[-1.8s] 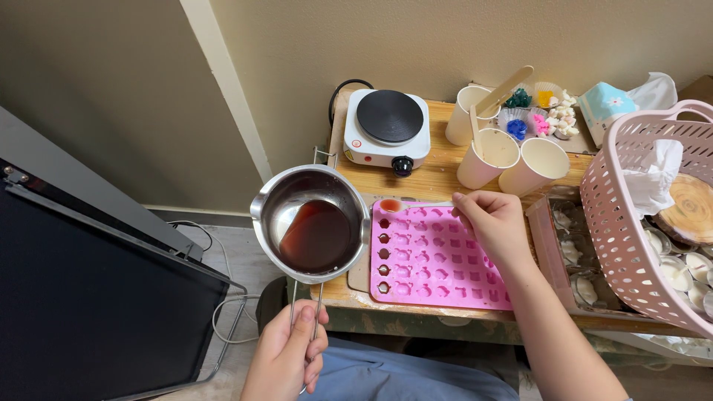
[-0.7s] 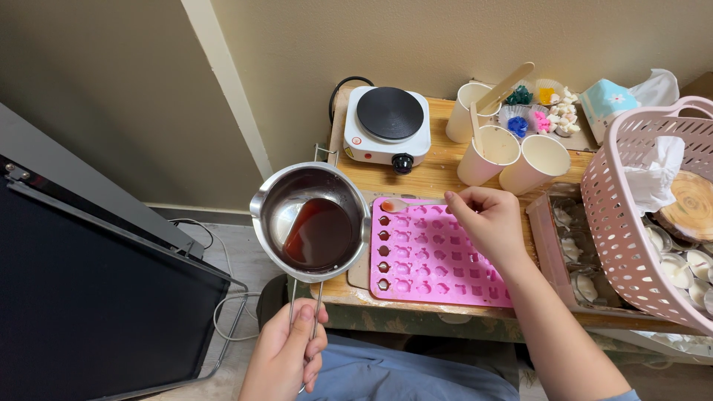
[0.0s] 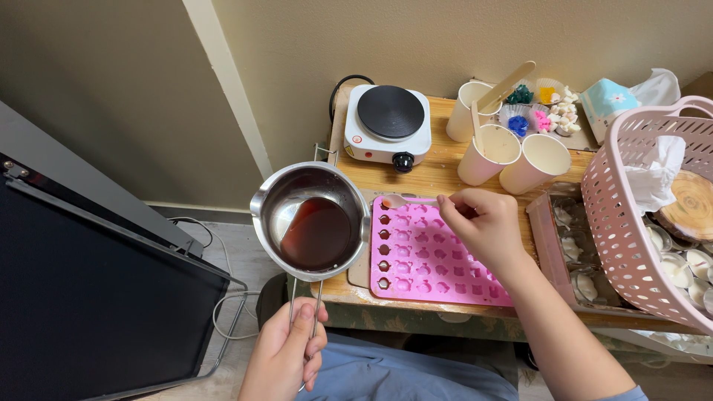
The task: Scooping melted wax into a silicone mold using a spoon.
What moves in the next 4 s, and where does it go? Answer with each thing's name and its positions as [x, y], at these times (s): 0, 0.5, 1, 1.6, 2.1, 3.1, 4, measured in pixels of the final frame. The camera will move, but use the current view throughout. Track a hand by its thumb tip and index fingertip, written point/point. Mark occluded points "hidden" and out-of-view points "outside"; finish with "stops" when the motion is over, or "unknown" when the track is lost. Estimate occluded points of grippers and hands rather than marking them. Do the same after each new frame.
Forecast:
small white plastic spoon: [417, 202] [415, 207] [416, 208] [408, 229] [380, 239] [383, 232] [417, 202]
right hand: [440, 200]/[448, 209] [433, 214]/[443, 219] [437, 216]/[447, 222] [452, 232]/[448, 243] [410, 237]/[416, 248] [422, 225]/[421, 240] [449, 199]/[449, 209]

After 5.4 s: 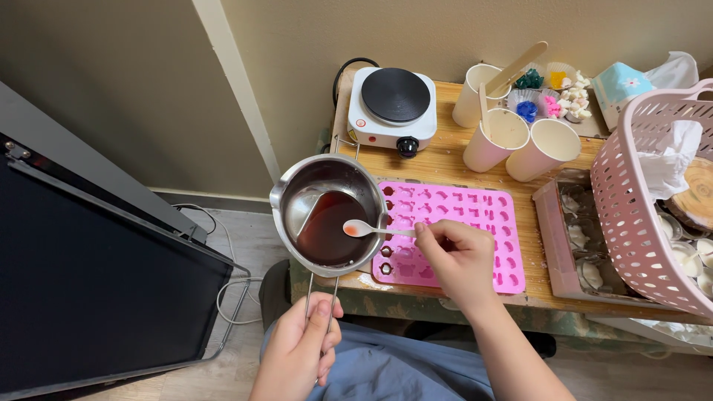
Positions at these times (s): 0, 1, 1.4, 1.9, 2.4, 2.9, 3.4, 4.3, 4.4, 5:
stainless steel melting pot: [329, 215] [336, 216] [337, 217] [335, 217] [332, 216] [315, 209] stops
small white plastic spoon: [385, 232] [377, 238] [381, 234] [385, 234] [405, 228] [446, 255] [448, 268] [440, 272] [438, 274] [453, 256]
right hand: [419, 228]/[421, 239] [414, 227]/[414, 244] [422, 220]/[420, 239] [425, 221]/[424, 239] [450, 216]/[447, 236] [495, 247]/[491, 264] [493, 260]/[490, 276] [469, 279]/[482, 285] [465, 288]/[480, 296] [492, 262]/[503, 270]

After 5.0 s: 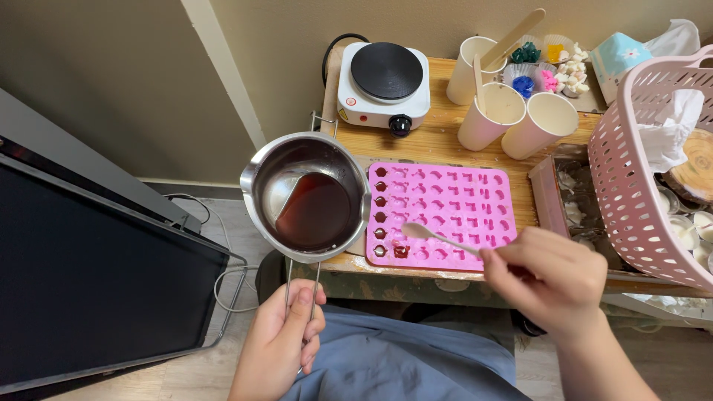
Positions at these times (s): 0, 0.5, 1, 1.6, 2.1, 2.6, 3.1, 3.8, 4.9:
small white plastic spoon: [446, 239] [383, 215] [372, 221] [371, 219] [422, 219] [441, 244] [439, 247] [431, 258] [402, 214]
right hand: [486, 245]/[497, 253] [418, 213]/[425, 224] [405, 212]/[410, 223] [412, 203]/[412, 218] [471, 204]/[469, 220] [486, 235]/[486, 247] [480, 243]/[486, 255] [466, 272]/[478, 278] [446, 216]/[453, 227]

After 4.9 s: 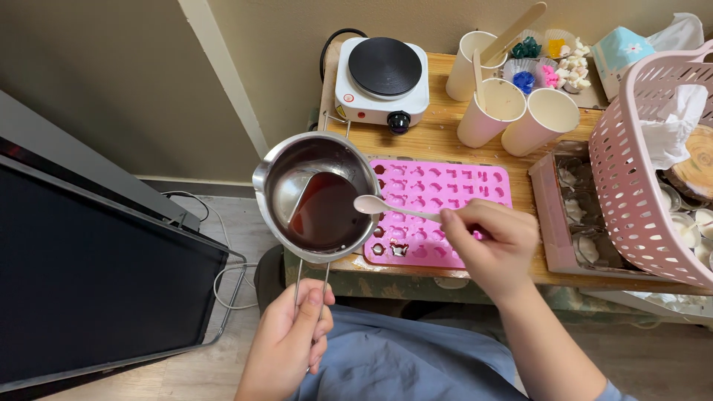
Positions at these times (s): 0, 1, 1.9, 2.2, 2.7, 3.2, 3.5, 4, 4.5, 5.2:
small white plastic spoon: [401, 211] [377, 214] [431, 212] [443, 226] [438, 228] [433, 233] [428, 241] [441, 217] [382, 216] [376, 218]
right hand: [446, 212]/[452, 223] [419, 195]/[421, 216] [481, 197]/[479, 216] [488, 213]/[487, 231] [480, 218]/[481, 230] [465, 229]/[476, 237] [455, 253]/[470, 260] [486, 221]/[492, 232] [418, 216]/[424, 225] [417, 204]/[417, 223]

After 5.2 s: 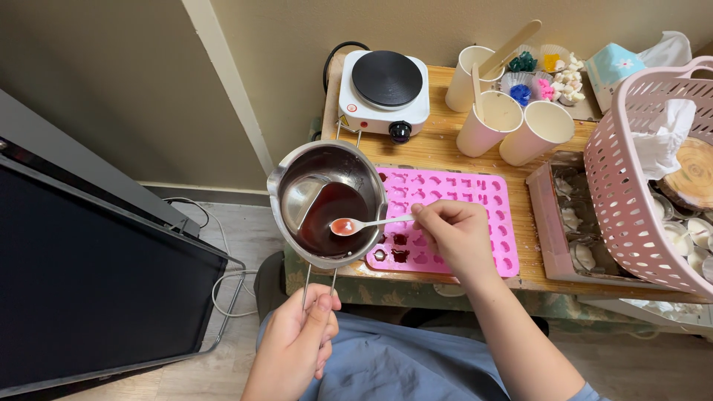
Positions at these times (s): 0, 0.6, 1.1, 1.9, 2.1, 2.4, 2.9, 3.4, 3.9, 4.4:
stainless steel melting pot: [328, 204] [322, 204] [310, 201] [310, 203] [310, 203] [311, 203] [321, 203] [326, 205] stops
small white plastic spoon: [375, 223] [408, 215] [437, 237] [436, 240] [435, 240] [442, 237] [413, 214] [377, 211] [371, 221] [370, 220]
left hand: [326, 297]/[337, 310] [321, 296]/[334, 308] [312, 293]/[326, 306] [311, 294]/[326, 307] [311, 294]/[326, 306] [311, 294]/[326, 307] [320, 297]/[333, 307] stops
right hand: [416, 209]/[416, 228] [456, 203]/[454, 222] [480, 229]/[478, 244] [474, 241]/[479, 251] [474, 243]/[478, 254] [487, 232]/[485, 245] [461, 213]/[458, 225] [410, 211]/[416, 220] [405, 208]/[404, 221] [409, 202]/[410, 222]

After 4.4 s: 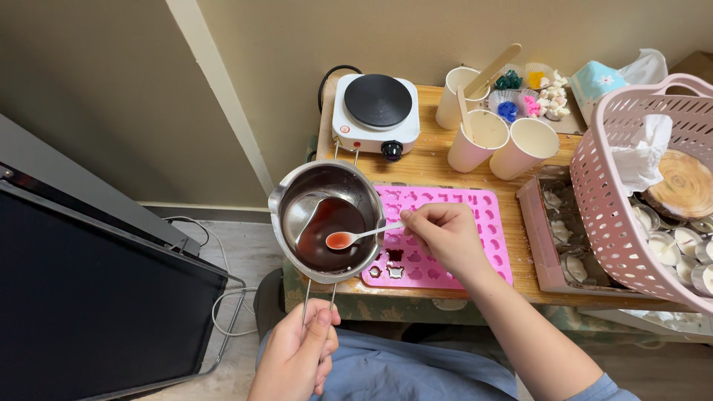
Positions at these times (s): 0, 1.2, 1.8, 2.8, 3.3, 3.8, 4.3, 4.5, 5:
stainless steel melting pot: [328, 221] [327, 223] [328, 223] [325, 223] [324, 222] [313, 220] stops
small white plastic spoon: [369, 233] [374, 231] [373, 232] [370, 234] [376, 227] [419, 224] [431, 236] [430, 235] [425, 241]
left hand: [326, 311]/[337, 325] [325, 311]/[335, 323] [324, 311]/[335, 324] [323, 312]/[333, 325] [321, 309]/[333, 325] [312, 309]/[325, 323] stops
right hand: [406, 214]/[408, 234] [414, 215]/[413, 233] [409, 220]/[409, 236] [408, 216]/[408, 235] [418, 210]/[417, 229] [464, 211]/[462, 229] [470, 228]/[468, 241] [468, 232]/[467, 242] [456, 248]/[463, 252]

